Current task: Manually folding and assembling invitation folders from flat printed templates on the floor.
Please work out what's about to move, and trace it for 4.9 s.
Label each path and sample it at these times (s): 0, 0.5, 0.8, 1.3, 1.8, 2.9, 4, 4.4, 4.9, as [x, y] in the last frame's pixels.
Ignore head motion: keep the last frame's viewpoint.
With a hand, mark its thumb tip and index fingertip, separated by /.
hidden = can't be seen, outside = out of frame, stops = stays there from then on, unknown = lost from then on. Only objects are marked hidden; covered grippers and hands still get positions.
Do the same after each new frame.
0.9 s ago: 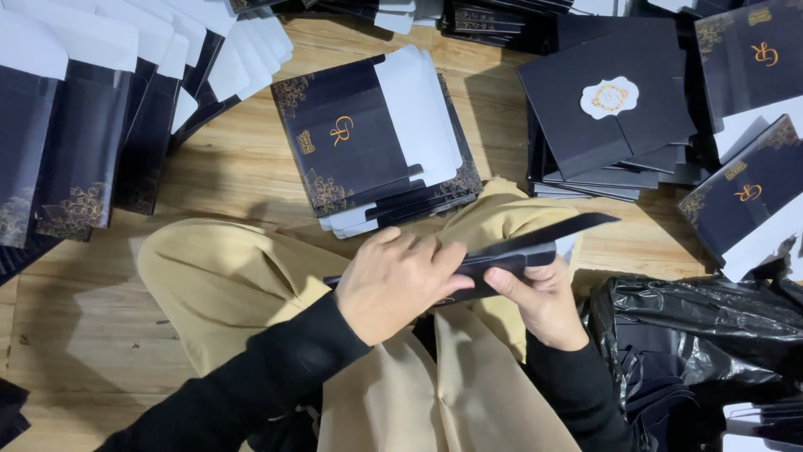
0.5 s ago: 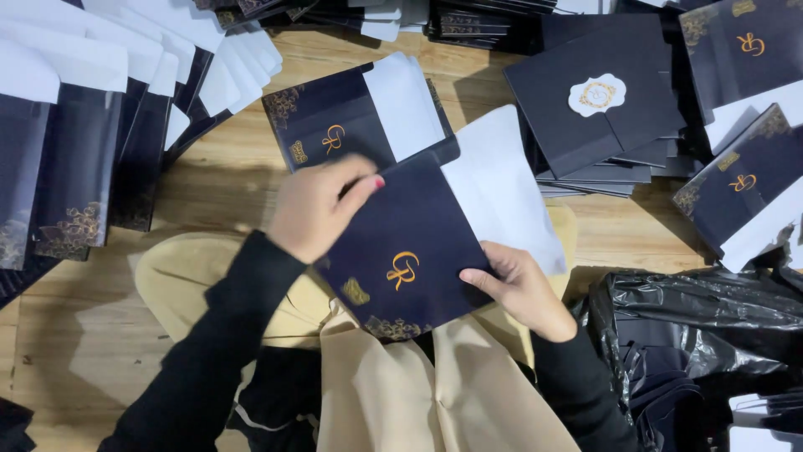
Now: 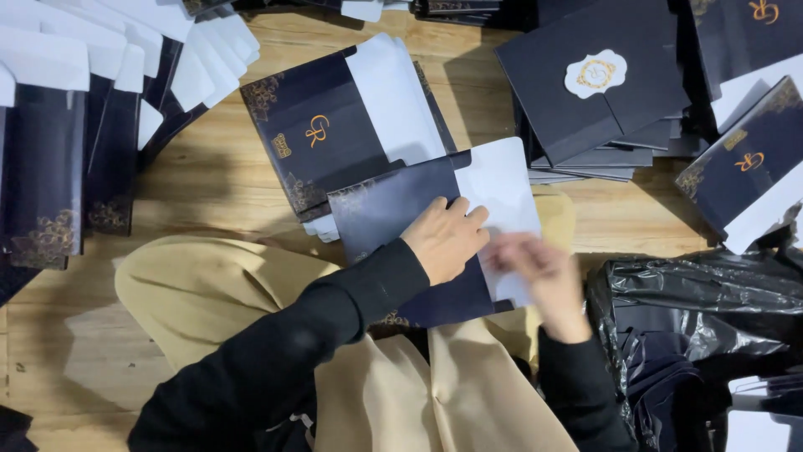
navy envelope with gold monogram and white flap: [433, 241] [441, 244] [437, 242] [427, 234] [434, 241] [459, 263] [444, 263] [437, 258] [440, 265]
dark invitation folder with white and gold seal: [593, 75] [593, 75] [593, 75] [602, 69] [596, 143] [596, 286] [574, 291] [569, 273] [564, 282]
left hand: [457, 247]/[464, 246] [454, 246]/[461, 249] [454, 241]/[457, 248] [446, 259]/[454, 230] [454, 259]/[462, 235] [473, 286]/[487, 273] [469, 263]/[474, 276] [488, 273]/[480, 248] [488, 212]/[494, 197]
right hand: [508, 243]/[502, 245] [552, 220]/[546, 208] [538, 226]/[535, 213] [576, 137]/[568, 153] [623, 180]/[630, 181] [641, 308]/[672, 279] [616, 320]/[639, 288] [612, 300]/[635, 267] [618, 309]/[637, 278]

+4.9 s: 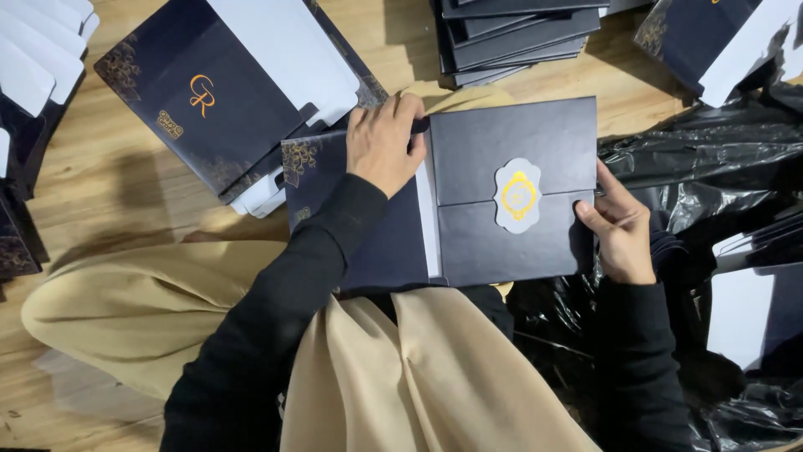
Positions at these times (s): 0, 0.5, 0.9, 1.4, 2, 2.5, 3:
navy envelope with gold monogram and white flap: [379, 211] [352, 207] [344, 208] [350, 218] [346, 219] [331, 211] hidden
dark invitation folder with white and gold seal: [516, 193] [485, 193] [480, 193] [478, 213] [478, 216] [488, 219] outside
left hand: [417, 137]/[417, 118] [399, 128]/[402, 110] [380, 128]/[379, 113] [397, 146]/[396, 132] [404, 150]/[400, 132] [343, 143]/[331, 116] unknown
right hand: [583, 204]/[600, 166] [532, 196]/[560, 153] [420, 142]/[414, 104] [407, 159]/[411, 126] [413, 166]/[421, 126] [524, 191]/[533, 183] [630, 11]/[643, 6]

